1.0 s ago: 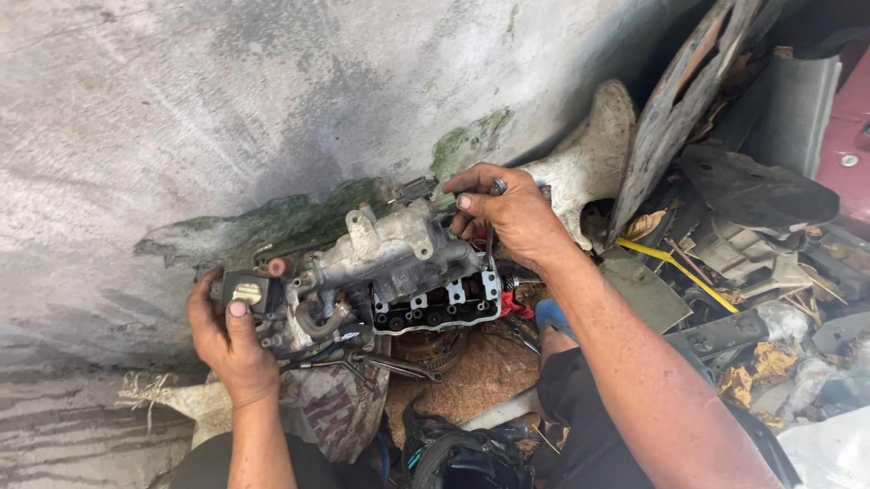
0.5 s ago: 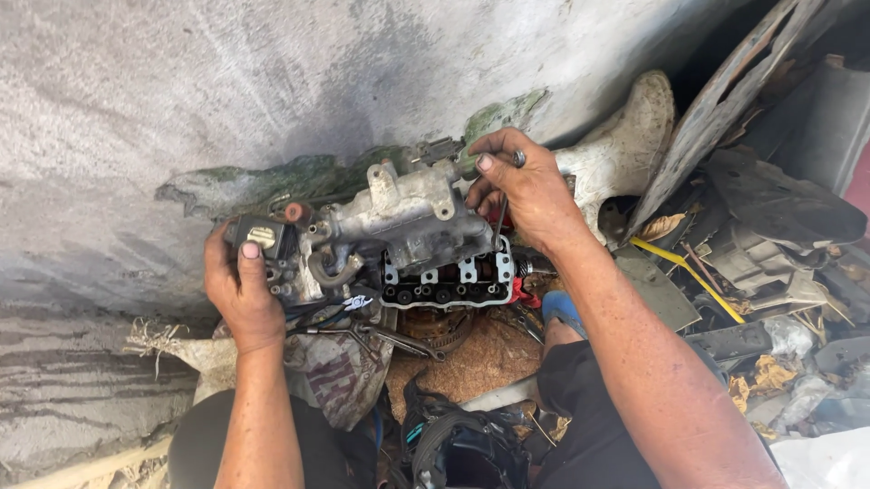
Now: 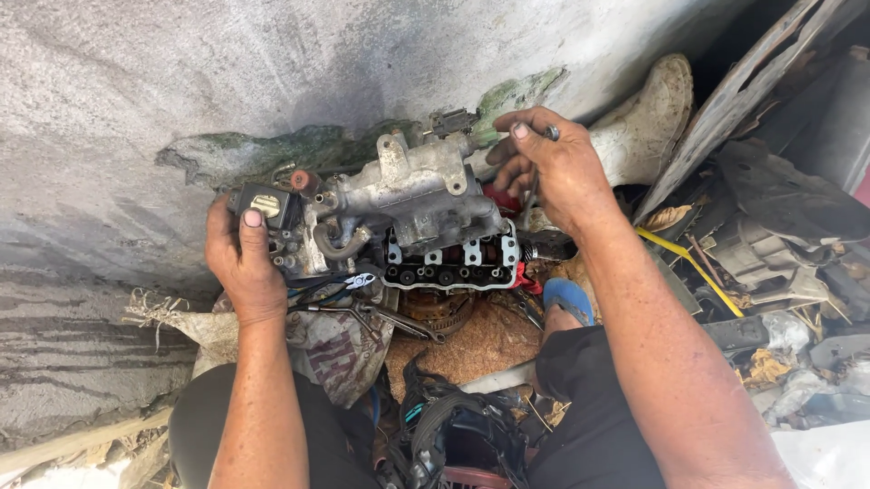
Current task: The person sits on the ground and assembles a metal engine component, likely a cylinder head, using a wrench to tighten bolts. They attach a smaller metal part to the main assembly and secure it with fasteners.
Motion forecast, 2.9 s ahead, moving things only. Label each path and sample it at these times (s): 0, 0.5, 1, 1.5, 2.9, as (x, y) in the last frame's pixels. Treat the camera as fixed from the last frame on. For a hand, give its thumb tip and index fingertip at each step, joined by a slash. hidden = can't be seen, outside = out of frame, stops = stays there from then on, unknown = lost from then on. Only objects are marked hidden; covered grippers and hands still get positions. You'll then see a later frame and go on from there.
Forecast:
slim metal socket wrench: (537, 177) (502, 203) (499, 206) (526, 219) hidden
left hand: (251, 212)/(248, 195) (246, 205)/(249, 194) (242, 209)/(249, 210) (244, 207)/(249, 209) (245, 192)/(257, 202)
right hand: (511, 132)/(496, 126) (493, 196)/(471, 171) (502, 217)/(471, 175) (547, 230)/(508, 212) (510, 257)/(495, 212)

